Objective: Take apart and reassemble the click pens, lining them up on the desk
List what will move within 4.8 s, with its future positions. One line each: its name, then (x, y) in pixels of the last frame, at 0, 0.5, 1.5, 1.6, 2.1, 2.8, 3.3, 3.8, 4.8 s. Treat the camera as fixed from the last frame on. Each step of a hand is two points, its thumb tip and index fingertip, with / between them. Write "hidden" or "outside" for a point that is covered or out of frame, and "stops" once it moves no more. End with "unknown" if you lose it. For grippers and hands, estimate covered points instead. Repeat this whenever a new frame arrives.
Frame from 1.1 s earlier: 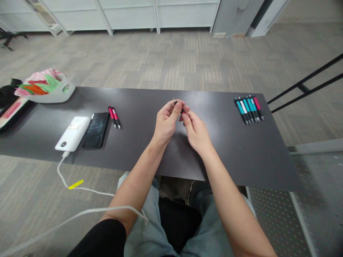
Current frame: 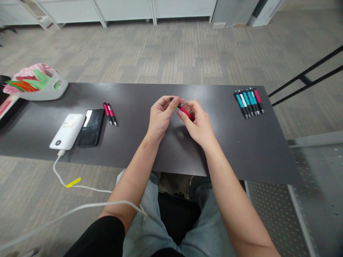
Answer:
pink pen barrel: (186, 113) (186, 110) (204, 115) (202, 114) (198, 116) (196, 117) (193, 118) (203, 115) (202, 116)
black pen grip section: (177, 104) (177, 105) (160, 106) (162, 109) (161, 114) stops
thin white ink refill: hidden hidden (189, 107) (188, 108) (184, 112) (183, 113) (182, 114) (190, 109) (188, 111)
small metal pen spring: hidden hidden (184, 104) (184, 105) (180, 110) (179, 111) (178, 113) (167, 109) (166, 113)
left hand: (182, 92)/(175, 101) (185, 92)/(176, 101) (166, 104)/(157, 101) (167, 109)/(161, 105) (165, 115)/(166, 106) (164, 119)/(165, 108) (176, 113)/(176, 114) (165, 111)/(167, 108) (166, 119)/(166, 110)
right hand: (171, 110)/(177, 111) (175, 106)/(177, 112) (187, 110)/(191, 114) (186, 111)/(190, 115) (182, 114)/(188, 118) (184, 115)/(185, 119) (182, 117)/(183, 120) (190, 112)/(192, 116) (187, 113)/(190, 118)

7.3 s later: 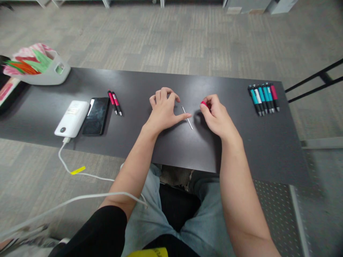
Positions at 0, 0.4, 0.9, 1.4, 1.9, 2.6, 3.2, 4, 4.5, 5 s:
pink pen barrel: (206, 105) (205, 108) (204, 109) (203, 109) (204, 109) (203, 110) (202, 109) (200, 110) (196, 109) (194, 108)
thin white ink refill: (187, 118) (182, 117) (178, 109) (178, 110) (178, 108) stops
left hand: (188, 117)/(179, 104) (184, 121)/(177, 111) (181, 117)/(177, 112) (180, 117)/(178, 106) (179, 117)/(175, 105) (175, 116)/(176, 105) (177, 115)/(179, 98) (179, 112)/(179, 103) (176, 97)/(176, 97) (177, 102)/(178, 99)
right hand: (197, 105)/(199, 104) (194, 107)/(194, 106) (195, 108)/(190, 108) (194, 108)/(191, 108) (194, 108)/(190, 108) (191, 108)/(189, 109) (192, 109)/(190, 109) (194, 113)/(196, 110) (189, 110)/(190, 112) (183, 106)/(187, 110)

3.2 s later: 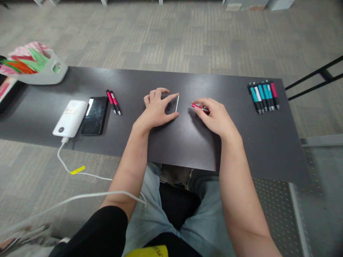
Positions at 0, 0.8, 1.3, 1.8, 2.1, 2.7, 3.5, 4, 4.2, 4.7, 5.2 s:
pink pen barrel: (202, 108) (199, 109) (195, 108) (193, 106) (198, 104) (191, 109) (191, 110) (190, 108) (188, 107) (189, 107) (192, 102)
small white click mechanism piece: hidden hidden hidden (182, 105) (182, 105) (182, 105) (182, 105) (182, 105) (182, 105) (184, 107) (181, 95)
left hand: (177, 114)/(178, 97) (178, 111)/(178, 102) (175, 96)/(175, 96) (176, 100)/(177, 98) (176, 103)/(180, 99) (174, 96)/(173, 94) (172, 101)/(175, 97) (175, 105)/(177, 100) (180, 108)/(182, 103) (182, 109)/(183, 106) (179, 97)/(180, 95)
right hand: (191, 108)/(189, 107) (193, 112)/(196, 108) (189, 109)/(189, 110) (182, 105)/(186, 108) (192, 105)/(192, 103) (190, 110)/(190, 103) (190, 113)/(190, 108) (185, 120)/(188, 107) (185, 119)/(186, 107) (187, 108)/(191, 108) (188, 106)/(192, 106)

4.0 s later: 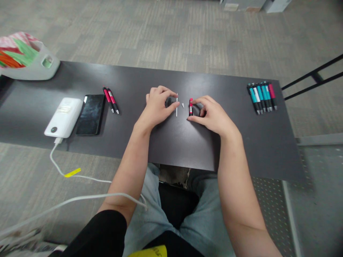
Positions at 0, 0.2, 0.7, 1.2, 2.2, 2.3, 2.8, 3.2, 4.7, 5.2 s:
pink pen barrel: (191, 108) (189, 106) (189, 106) (192, 102) (194, 102) (192, 100) (166, 87) (168, 86) (184, 105) (184, 103)
thin white ink refill: (177, 105) (177, 105) (177, 105) (177, 105) (177, 105) (177, 105) (177, 106) (183, 103) (208, 92) (199, 94)
small white click mechanism piece: (183, 105) (183, 105) (184, 106) (181, 94) (188, 96) hidden hidden hidden hidden hidden
left hand: (175, 104)/(177, 99) (180, 107)/(182, 103) (181, 108)/(183, 105) (180, 96)/(180, 94) (199, 97)/(184, 97) (200, 102)/(185, 96) (170, 70)/(165, 71) (177, 77)/(170, 79) (195, 109)/(189, 107) (194, 106)/(188, 105)
right hand: (185, 119)/(188, 107) (185, 119)/(186, 106) (187, 107)/(191, 107) (188, 105)/(192, 106) (184, 103)/(185, 102) (184, 103)/(184, 102) (177, 116)/(172, 112) (184, 110)/(186, 110) (188, 101)/(199, 99) (190, 96)/(198, 98)

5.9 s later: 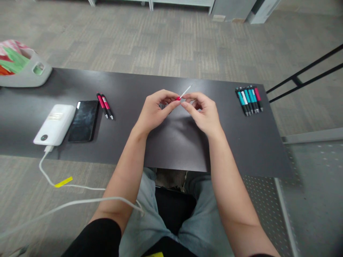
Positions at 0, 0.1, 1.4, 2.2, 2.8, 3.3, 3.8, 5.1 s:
pink pen barrel: (173, 101) (166, 98) (162, 104) (163, 104) (163, 104) (163, 104) (164, 104) (151, 98)
black pen grip section: (163, 109) (163, 109) (163, 109) hidden hidden hidden hidden (173, 103)
thin white ink refill: (185, 92) (179, 87) (175, 97) (178, 98) (178, 99) (178, 98) (177, 99) (161, 90)
small metal pen spring: hidden hidden (187, 92) (186, 94) (186, 95) (187, 94) (183, 96) (166, 84)
left hand: (185, 102)/(177, 103) (181, 97)/(172, 98) (169, 105)/(170, 103) (172, 106)/(171, 105) (172, 106)/(172, 105) (172, 106)/(172, 105) (173, 106)/(171, 105) (158, 100)/(157, 99)
right hand: (175, 104)/(181, 101) (171, 109)/(176, 104) (183, 88)/(192, 91) (183, 90)/(190, 91) (181, 90)/(190, 92) (184, 89)/(193, 91) (177, 91)/(188, 92) (165, 111)/(175, 100)

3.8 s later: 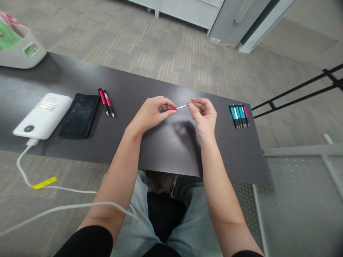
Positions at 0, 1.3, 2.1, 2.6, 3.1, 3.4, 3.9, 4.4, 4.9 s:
pink pen barrel: (168, 109) (156, 102) (165, 108) stops
black pen grip section: hidden (176, 109) (193, 100) (188, 101) (180, 105) (179, 111) stops
thin white ink refill: (182, 106) (169, 95) (179, 105) (177, 106) hidden hidden hidden hidden hidden
small metal pen spring: (188, 104) (173, 91) hidden hidden hidden hidden hidden hidden hidden
left hand: (176, 112)/(175, 111) (163, 104)/(162, 103) (174, 111)/(172, 111) (173, 110)/(171, 110) (174, 110)/(172, 110) (175, 112)/(173, 112) stops
right hand: (184, 100)/(192, 101) (167, 115)/(177, 106) (190, 94)/(195, 94) (187, 98)/(194, 99) (175, 103)/(181, 105) (176, 103)/(186, 119) (174, 104)/(183, 116) (173, 106)/(183, 116) (175, 102)/(184, 115)

